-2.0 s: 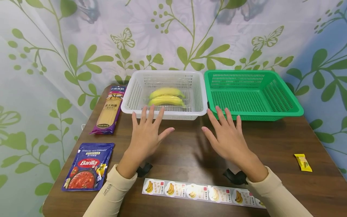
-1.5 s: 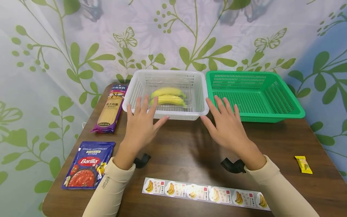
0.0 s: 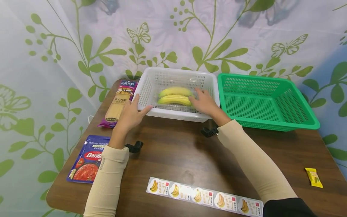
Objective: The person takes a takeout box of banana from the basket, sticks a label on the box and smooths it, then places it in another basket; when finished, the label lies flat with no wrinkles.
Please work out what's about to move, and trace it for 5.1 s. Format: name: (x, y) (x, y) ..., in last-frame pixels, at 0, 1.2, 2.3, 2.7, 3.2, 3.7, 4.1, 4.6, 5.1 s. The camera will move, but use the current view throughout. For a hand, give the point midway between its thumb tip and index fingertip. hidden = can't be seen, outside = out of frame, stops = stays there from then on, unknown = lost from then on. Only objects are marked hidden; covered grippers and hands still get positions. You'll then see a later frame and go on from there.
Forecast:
clear plastic box of bananas: (176, 95) (171, 94) (176, 92) (180, 91) (180, 89) (182, 89) (183, 91) (186, 95) (192, 106)
right hand: (195, 91) (190, 91) (197, 86) (202, 84) (206, 85) (213, 85) (216, 87) (222, 95) (229, 106)

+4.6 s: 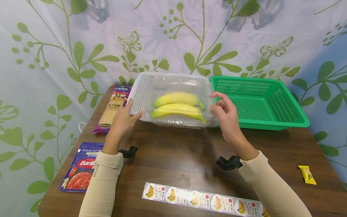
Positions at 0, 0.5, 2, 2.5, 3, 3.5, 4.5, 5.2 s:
clear plastic box of bananas: (179, 102) (185, 113) (200, 152) (203, 152) stops
left hand: (138, 104) (139, 105) (140, 106) (140, 106) (140, 106) (140, 106) (128, 101) (151, 147)
right hand: (214, 100) (221, 111) (233, 154) stops

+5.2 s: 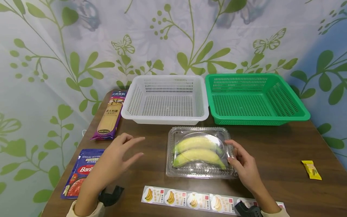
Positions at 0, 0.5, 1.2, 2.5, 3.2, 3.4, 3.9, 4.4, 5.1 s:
banana label sticker: (153, 195) (153, 195) (153, 195) (153, 195) (156, 192) (156, 193) (155, 192) (155, 191) (154, 183)
left hand: (145, 148) (154, 179) (159, 196) (159, 199) (158, 194) (158, 191) (158, 190) (156, 191) (150, 184)

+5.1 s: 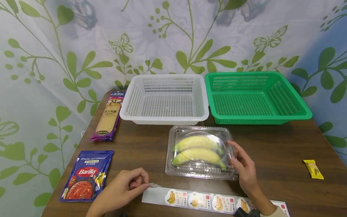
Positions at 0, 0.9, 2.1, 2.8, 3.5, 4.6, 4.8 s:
banana label sticker: (154, 185) (173, 171) (197, 155) (203, 148) (202, 145) stops
left hand: (150, 187) (170, 174) (196, 153) (205, 148) (205, 142) (199, 141) (194, 140)

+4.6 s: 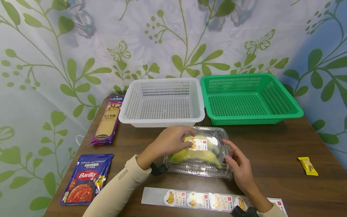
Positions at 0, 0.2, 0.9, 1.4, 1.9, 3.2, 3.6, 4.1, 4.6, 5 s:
left hand: (197, 141) (192, 140) (170, 148) (171, 148) (173, 150) stops
right hand: (228, 149) (229, 149) (229, 149) (229, 150) (229, 150) (255, 134) (283, 123) (302, 118) (314, 113) (304, 111)

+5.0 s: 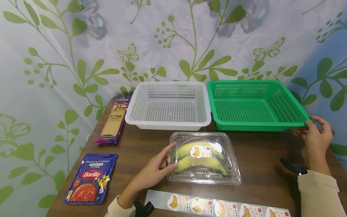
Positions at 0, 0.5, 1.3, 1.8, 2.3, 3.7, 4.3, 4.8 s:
clear plastic box of bananas: (202, 157) (202, 156) (201, 156) (202, 157) (206, 159) (239, 118) (247, 100) (253, 98)
banana label sticker: (201, 152) (201, 152) (200, 151) (201, 151) (204, 152) (233, 109) (242, 93) (250, 90)
left hand: (178, 154) (179, 154) (178, 154) (177, 153) (178, 153) (205, 111) (218, 95) (229, 90)

